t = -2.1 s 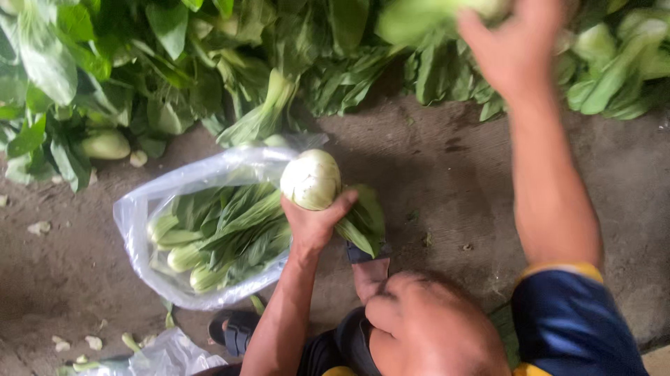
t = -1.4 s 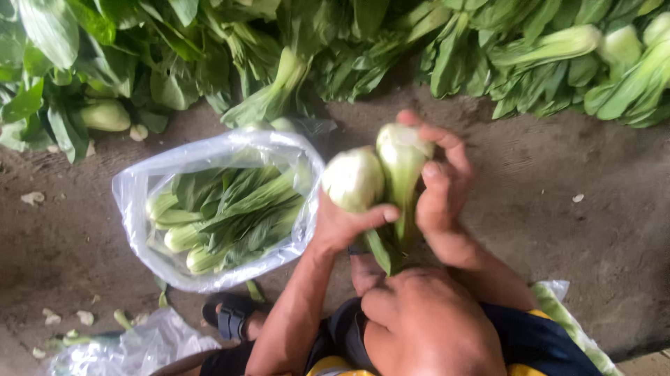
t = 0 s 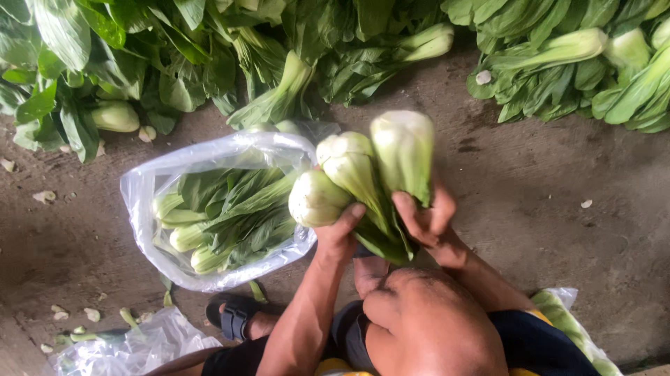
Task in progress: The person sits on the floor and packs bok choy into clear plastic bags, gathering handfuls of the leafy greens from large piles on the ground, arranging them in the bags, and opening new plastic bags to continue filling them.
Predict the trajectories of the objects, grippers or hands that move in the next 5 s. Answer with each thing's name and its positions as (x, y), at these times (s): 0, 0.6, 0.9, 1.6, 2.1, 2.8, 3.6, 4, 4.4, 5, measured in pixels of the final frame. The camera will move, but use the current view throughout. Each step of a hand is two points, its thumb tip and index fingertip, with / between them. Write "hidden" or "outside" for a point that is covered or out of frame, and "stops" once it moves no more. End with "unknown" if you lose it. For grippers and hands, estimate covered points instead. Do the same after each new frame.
clear plastic bag of bok choy: (218, 212) (218, 212) (218, 212) (218, 212) (255, 152) (211, 172) (201, 184) (177, 188) (197, 182) (220, 181)
bunch of bok choy: (366, 183) (322, 211) (318, 195) (276, 166) (212, 182) (201, 221) (207, 222) (207, 235) (175, 221) (202, 224)
left hand: (358, 211)/(327, 165) (334, 223)/(324, 182) (329, 221)/(320, 183) (299, 216)/(283, 172) (162, 234)/(173, 224) (144, 232)/(155, 227) (110, 170)/(102, 166) (100, 179)/(88, 174) (178, 255)/(173, 248) (213, 271)/(204, 263)
right hand: (401, 198)/(401, 175) (420, 163)/(389, 158) (425, 33)/(444, 17) (292, 233)/(314, 98) (265, 206)/(187, 142) (241, 247)/(164, 178) (165, 186)/(128, 188) (167, 222)/(134, 199) (191, 245)/(180, 244) (239, 252)/(218, 249)

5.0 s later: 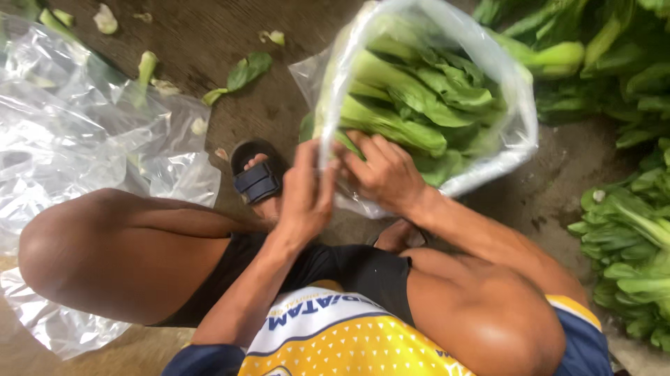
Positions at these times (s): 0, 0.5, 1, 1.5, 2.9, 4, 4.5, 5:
clear plastic bag of bok choy: (424, 104) (423, 149) stops
bunch of bok choy: hidden hidden hidden (512, 257) (516, 247) (516, 213) (524, 211) (483, 220)
left hand: (335, 165)/(329, 148) (361, 189)/(423, 109) (353, 179)/(403, 99) (545, 257)/(548, 215) (521, 266)/(528, 234) (530, 228)/(524, 200) (533, 240)/(541, 211) (489, 233)/(489, 209)
right hand: (354, 166)/(344, 146) (502, 155)/(565, 126) (530, 105)/(534, 83) (608, 285)/(629, 248) (620, 291)/(638, 302) outside (666, 299)/outside (596, 270)/(611, 244)

